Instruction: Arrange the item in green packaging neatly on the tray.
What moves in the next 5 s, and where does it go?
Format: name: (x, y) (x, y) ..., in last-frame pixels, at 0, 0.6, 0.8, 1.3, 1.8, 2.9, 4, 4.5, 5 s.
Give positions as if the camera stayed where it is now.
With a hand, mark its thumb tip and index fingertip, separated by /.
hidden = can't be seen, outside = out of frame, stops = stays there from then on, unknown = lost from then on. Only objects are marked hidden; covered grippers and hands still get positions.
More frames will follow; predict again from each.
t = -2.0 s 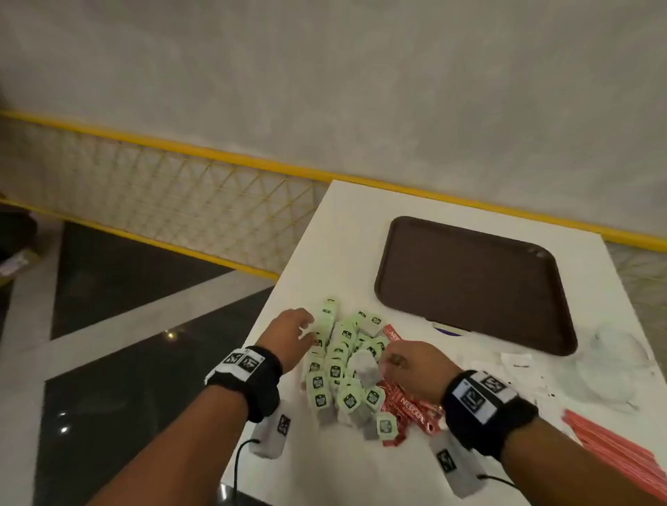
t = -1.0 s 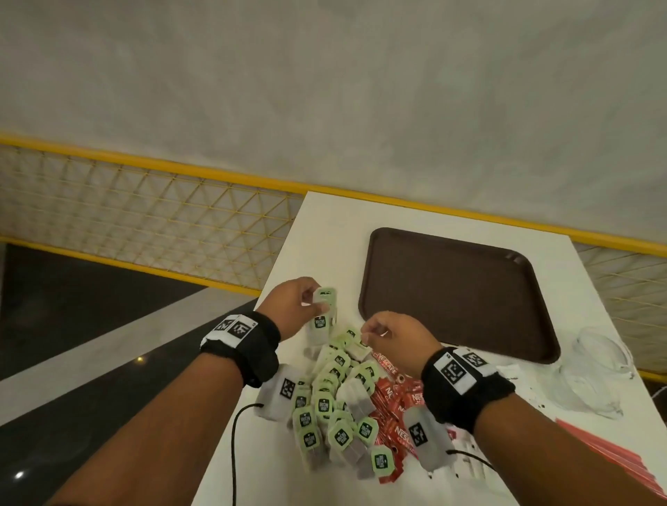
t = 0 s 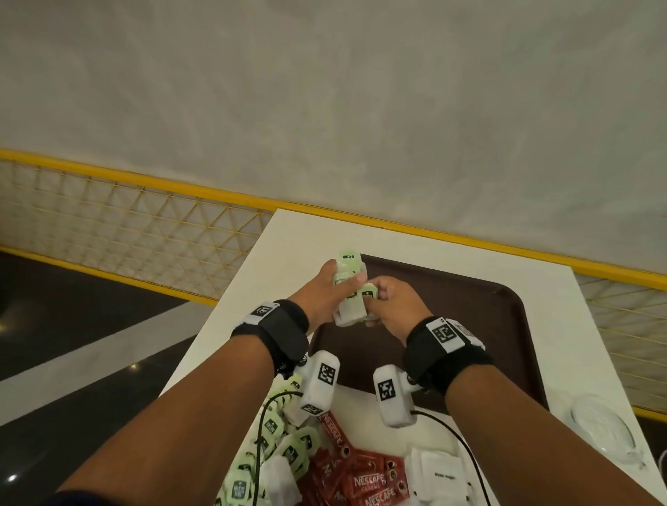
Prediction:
bunch of green-tagged tea bags: (348, 284) (322, 267) (315, 267) (322, 272) (324, 273) (330, 282) (316, 287) (320, 284) (326, 291)
green-tagged tea bag: (368, 300) (365, 276) (359, 268) (353, 264) (350, 256) (350, 256) (350, 256) (350, 256) hidden
green-tagged tea bag: hidden hidden hidden hidden hidden hidden (343, 287) (343, 281) (345, 273)
left hand: (363, 277)/(355, 269) (330, 268)/(325, 260) (326, 265)/(321, 261) (327, 272)/(325, 267) (330, 274)/(324, 266) (337, 279)/(331, 272) (321, 284)/(314, 277) (321, 287)/(320, 276) (330, 292)/(331, 280)
right hand: (360, 296)/(360, 293) (368, 278)/(367, 276) (366, 272)/(364, 268) (359, 263)/(366, 263) (344, 274)/(345, 272) (346, 279)/(347, 276) (345, 288)/(353, 294) (346, 273)/(353, 281) (339, 287)/(340, 286)

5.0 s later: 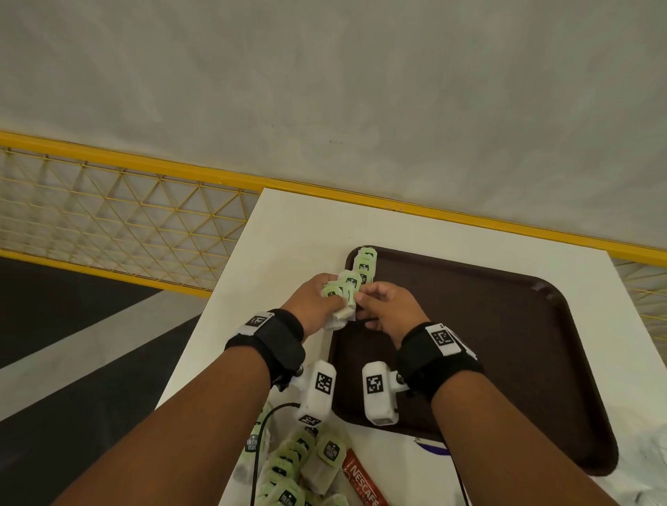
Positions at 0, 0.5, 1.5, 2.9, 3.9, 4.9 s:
bunch of green-tagged tea bags: (339, 299) (331, 301) (331, 302) (332, 300) (324, 313) (336, 316)
green-tagged tea bag: hidden hidden hidden (340, 297) (354, 311) (354, 320)
left hand: (344, 302)/(344, 285) (333, 299)/(329, 284) (328, 298)/(332, 287) (341, 302)/(334, 288) (326, 316)/(324, 299) (336, 309)/(335, 310)
right hand: (356, 295)/(356, 293) (367, 291)/(370, 294) (357, 293)/(376, 288) (353, 300)/(354, 305) (359, 317)/(370, 316) (356, 320)/(362, 323)

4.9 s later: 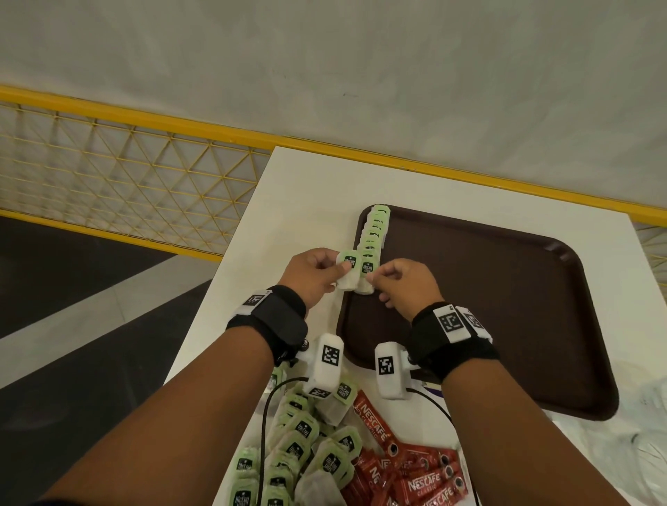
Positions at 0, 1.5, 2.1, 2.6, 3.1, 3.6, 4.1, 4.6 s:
bunch of green-tagged tea bags: hidden (275, 377) (272, 374) (296, 335) (322, 308) (330, 296) (328, 290) (327, 284)
small stack of green-tagged tea bags: hidden (304, 406) (296, 405) (308, 392) (336, 341) (346, 309) hidden hidden
left hand: (349, 263)/(348, 263) (273, 382)/(266, 346) (273, 374)/(269, 373) (304, 335)/(308, 334) (332, 303)/(342, 299) (345, 310)/(338, 281) (342, 293)/(332, 278) (339, 288)/(330, 275)
right hand: (369, 274)/(374, 276) (290, 411)/(314, 386) (297, 413)/(295, 390) (321, 382)/(301, 356) (348, 322)/(326, 306) (353, 296)/(365, 294) (373, 301)/(371, 302) (366, 311)/(369, 306)

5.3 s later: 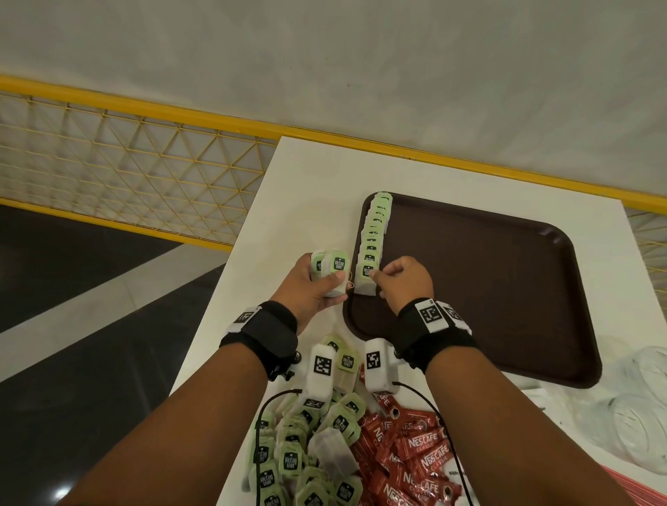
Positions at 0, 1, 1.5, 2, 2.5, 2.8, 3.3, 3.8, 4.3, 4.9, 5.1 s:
bunch of green-tagged tea bags: (330, 270) (327, 272) (330, 278) (329, 280) (335, 288) (325, 288) (321, 284) (331, 290) (319, 295) stops
green-tagged tea bag: hidden (335, 273) (343, 277) (365, 282) (363, 290) (371, 287) (364, 294) hidden hidden hidden hidden
green-tagged tea bag: hidden hidden hidden hidden hidden hidden (337, 280) (349, 286) (362, 297) (364, 304) (362, 305)
left hand: (342, 274)/(334, 260) (329, 281)/(326, 266) (337, 284)/(334, 271) (342, 282)/(341, 275) (352, 292)/(356, 283) (344, 290)/(343, 280) (330, 285)/(327, 275) (341, 289)/(345, 279) (330, 295)/(330, 288) stops
right hand: (370, 268)/(383, 271) (375, 281)/(379, 285) (374, 265)/(377, 278) (369, 287)/(372, 287) (367, 293)/(362, 291) (378, 289)/(379, 288) (371, 296)/(376, 297) (357, 286)/(353, 282) (367, 298)/(372, 296) (368, 302)/(375, 303) (366, 302)/(376, 303)

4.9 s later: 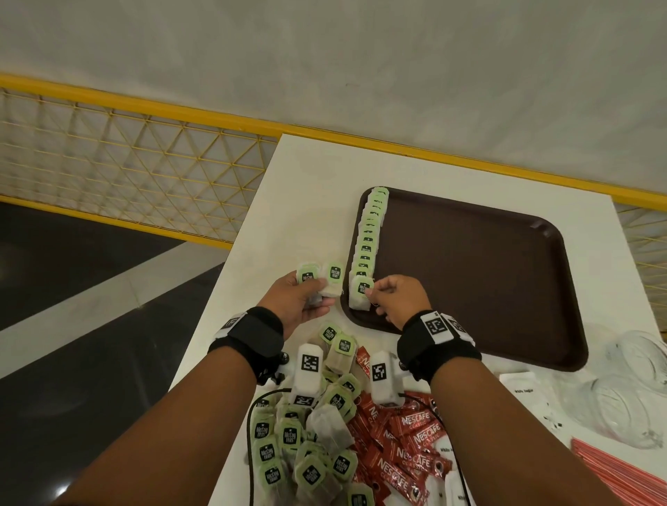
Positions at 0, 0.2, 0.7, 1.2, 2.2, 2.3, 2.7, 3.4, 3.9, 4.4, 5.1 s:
bunch of green-tagged tea bags: (318, 282) (320, 282) (325, 284) (318, 286) (328, 277) (333, 268) (360, 231) (361, 195) (362, 191) (367, 194) (370, 198)
green-tagged tea bag: (333, 279) (336, 280) (348, 280) (360, 301) stops
green-tagged tea bag: hidden hidden hidden hidden hidden hidden (370, 230) (395, 197) (398, 195) (399, 188) (399, 188)
green-tagged tea bag: hidden hidden hidden hidden hidden hidden hidden hidden hidden (384, 191) (396, 202)
left hand: (326, 280)/(326, 276) (328, 281)/(329, 277) (340, 281)/(341, 276) (322, 287)/(328, 279) (337, 279)/(333, 270) (345, 271)/(339, 261) (370, 234)/(368, 230) (363, 200)/(365, 200) (364, 195)/(358, 196) (368, 201)/(361, 200) (364, 201)/(360, 199)
right hand: (365, 290)/(371, 292) (363, 290)/(373, 291) (353, 281)/(355, 281) (367, 303)/(370, 300) (370, 277)/(377, 282) (366, 268)/(369, 274) (377, 245)/(378, 245) (401, 207)/(402, 208) (400, 193)/(404, 203) (390, 206)/(389, 207) (397, 195)/(398, 207)

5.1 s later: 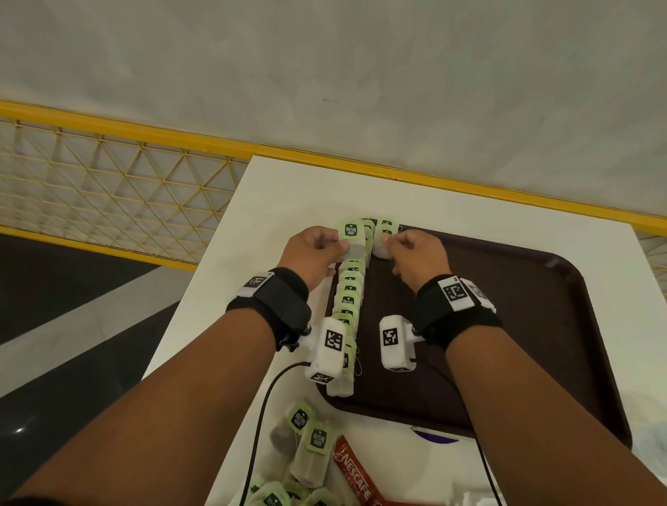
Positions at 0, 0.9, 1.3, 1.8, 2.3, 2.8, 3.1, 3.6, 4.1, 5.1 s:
small stack of green-tagged tea bags: (294, 428) (294, 428) (294, 428) (295, 425) (294, 428) (310, 376) (337, 335) (343, 288) (332, 263) (336, 256)
small stack of green-tagged tea bags: (314, 453) (314, 453) (314, 453) (318, 452) (312, 465) (330, 424) (358, 360) (368, 295) hidden hidden
green-tagged tea bag: hidden hidden hidden hidden hidden hidden hidden hidden (341, 271) (388, 264)
left hand: (345, 241)/(340, 238) (332, 245)/(336, 245) (309, 354)/(310, 351) (291, 433)/(297, 394) (287, 438)/(293, 395) (312, 376)/(306, 379) (341, 327)/(351, 323) (365, 306)/(350, 277) (338, 275)/(331, 259) (335, 260)/(338, 256)
right hand: (385, 232)/(387, 246) (389, 246)/(401, 261) (337, 389)/(349, 388) (317, 463)/(330, 426) (317, 466)/(328, 444) (333, 438)/(341, 400) (357, 368)/(364, 335) (369, 299)/(376, 304) (390, 264)/(399, 266) (391, 270)/(393, 268)

